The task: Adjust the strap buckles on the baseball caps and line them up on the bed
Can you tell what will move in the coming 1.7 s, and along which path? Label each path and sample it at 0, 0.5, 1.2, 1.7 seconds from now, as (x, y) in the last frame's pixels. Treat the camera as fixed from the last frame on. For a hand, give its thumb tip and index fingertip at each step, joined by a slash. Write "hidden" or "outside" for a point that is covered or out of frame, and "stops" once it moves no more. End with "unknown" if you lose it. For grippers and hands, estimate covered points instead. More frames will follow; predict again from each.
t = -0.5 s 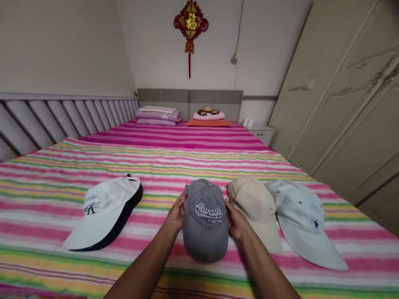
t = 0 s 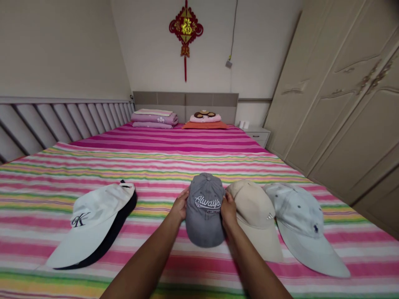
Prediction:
left hand: (193, 193)/(193, 187) (188, 200)/(187, 202) (192, 217)/(191, 210) (177, 242)/(179, 232)

